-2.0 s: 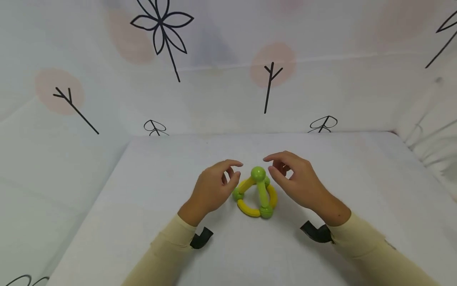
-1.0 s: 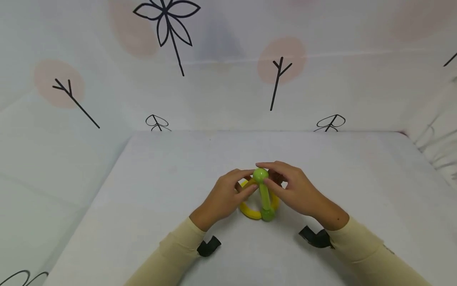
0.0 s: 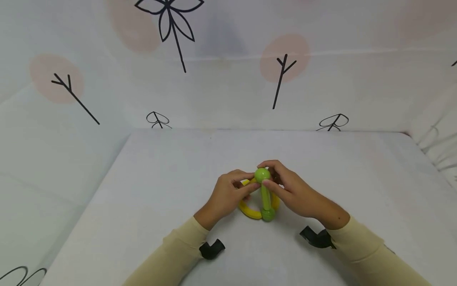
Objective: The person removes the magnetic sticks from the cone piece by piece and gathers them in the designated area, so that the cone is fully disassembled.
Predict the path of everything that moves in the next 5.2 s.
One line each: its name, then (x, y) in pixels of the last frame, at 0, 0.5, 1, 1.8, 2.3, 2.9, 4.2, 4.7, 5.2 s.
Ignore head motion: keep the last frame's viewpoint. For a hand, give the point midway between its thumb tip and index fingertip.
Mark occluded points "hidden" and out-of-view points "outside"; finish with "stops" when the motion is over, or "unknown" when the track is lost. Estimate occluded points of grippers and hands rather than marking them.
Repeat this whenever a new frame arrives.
green magnetic ball: (262, 176) (265, 173) (277, 162) (295, 165) stops
light green straight stick: hidden hidden (264, 176) (264, 176) (264, 176) (264, 176) (288, 178) (287, 182) (286, 186)
yellow straight stick: (250, 184) (252, 184) (253, 182) (253, 181) (253, 181) (251, 183) (232, 177) (226, 178) (225, 183)
left hand: (267, 182) (268, 184) (268, 181) (267, 181) (267, 181) (262, 186) (245, 182) (237, 182) (236, 184)
right hand: (267, 176) (270, 173) (282, 162) (301, 165) (300, 163) (271, 180) (294, 182) (296, 186) (295, 189)

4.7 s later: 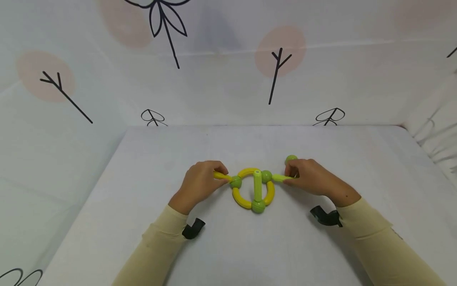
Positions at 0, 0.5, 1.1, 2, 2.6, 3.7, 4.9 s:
light green straight stick: (258, 188) (258, 188) (258, 188) (260, 186) (262, 186) (289, 158) (313, 168)
left hand: (234, 179) (233, 182) (236, 180) (262, 207) stops
right hand: (293, 182) (292, 185) (290, 179) (267, 183) (268, 183) (297, 151) (316, 161)

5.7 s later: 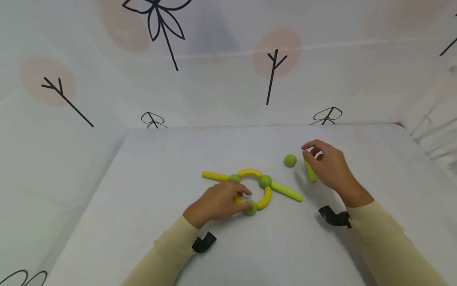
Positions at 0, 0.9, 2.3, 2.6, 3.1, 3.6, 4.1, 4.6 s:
light green straight stick: (287, 191) (284, 189) (284, 192) (285, 192) (285, 191) (287, 190) (309, 157) (321, 164)
left hand: (259, 204) (274, 183) stops
right hand: (309, 152) (289, 191) (289, 197) (290, 198) (291, 197) (293, 195) (314, 161) (328, 163)

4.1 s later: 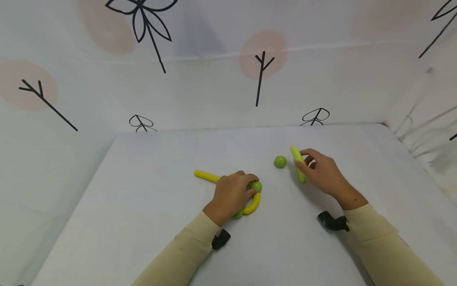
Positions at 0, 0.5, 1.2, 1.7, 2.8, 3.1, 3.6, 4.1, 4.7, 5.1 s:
light green straight stick: (298, 157) (310, 164) (308, 168) stops
yellow straight stick: (207, 176) (207, 176) (207, 176) (207, 176) (213, 166) (221, 162) (246, 164) (249, 167) stops
green magnetic ball: hidden hidden hidden hidden (234, 180) (237, 181) (244, 184) stops
green magnetic ball: (256, 187) (257, 186) (257, 186) (256, 187) (258, 197) (257, 206) (244, 217) stops
green magnetic ball: (239, 214) (239, 214) (239, 214) (239, 214) (229, 212) (225, 211) hidden hidden hidden hidden
yellow curved stick: hidden hidden hidden hidden (223, 204) hidden hidden hidden (236, 185) (236, 184)
yellow curved stick: (254, 205) (254, 205) (254, 205) (254, 205) (248, 214) (242, 218) (226, 217) stops
yellow curved stick: hidden hidden hidden (249, 179) (248, 181) (251, 185) (252, 195) (253, 199) stops
left hand: (264, 187) (265, 187) (265, 187) (260, 184) (244, 181) (247, 182) (254, 186) stops
right hand: (303, 161) (317, 163) (315, 165) (298, 167) (267, 197) (265, 205) (257, 219) (258, 213) (257, 171) (257, 173)

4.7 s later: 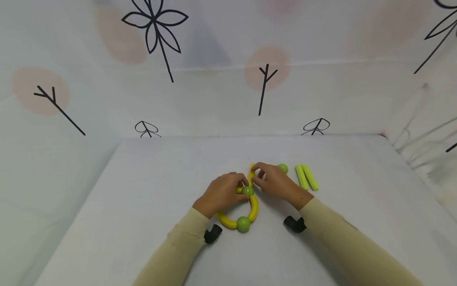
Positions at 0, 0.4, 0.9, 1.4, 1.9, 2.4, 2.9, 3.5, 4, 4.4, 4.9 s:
yellow straight stick: (251, 175) (252, 174) (252, 173) (257, 163) (297, 157) (321, 153) (319, 168) (315, 173) stops
left hand: (255, 194) (255, 193) (255, 193) (256, 194) (256, 194) (256, 194) (256, 194) (256, 194) (256, 194) (247, 187) (240, 193)
right hand: (259, 177) (259, 179) (259, 180) (263, 170) (300, 164) (325, 156) (326, 171) (323, 173) (324, 170) (323, 159) (259, 184)

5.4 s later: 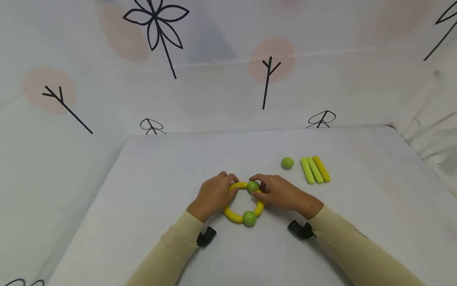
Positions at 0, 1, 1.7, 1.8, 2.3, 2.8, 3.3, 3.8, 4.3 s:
green magnetic ball: (253, 188) (256, 189) (264, 196) (265, 198) (265, 199) (272, 209) (274, 216) stops
green magnetic ball: hidden hidden hidden hidden (224, 194) (234, 190) (240, 190) stops
yellow curved stick: (238, 186) (236, 185) (235, 184) (235, 184) (234, 184) (249, 185) (256, 187) (259, 186) (291, 190)
yellow curved stick: (260, 207) (259, 209) (260, 216) (260, 217) (260, 218) (262, 225) (260, 229) stops
right hand: (258, 190) (261, 191) (269, 199) (269, 200) (270, 202) (266, 187) (267, 192) (273, 188) (305, 195)

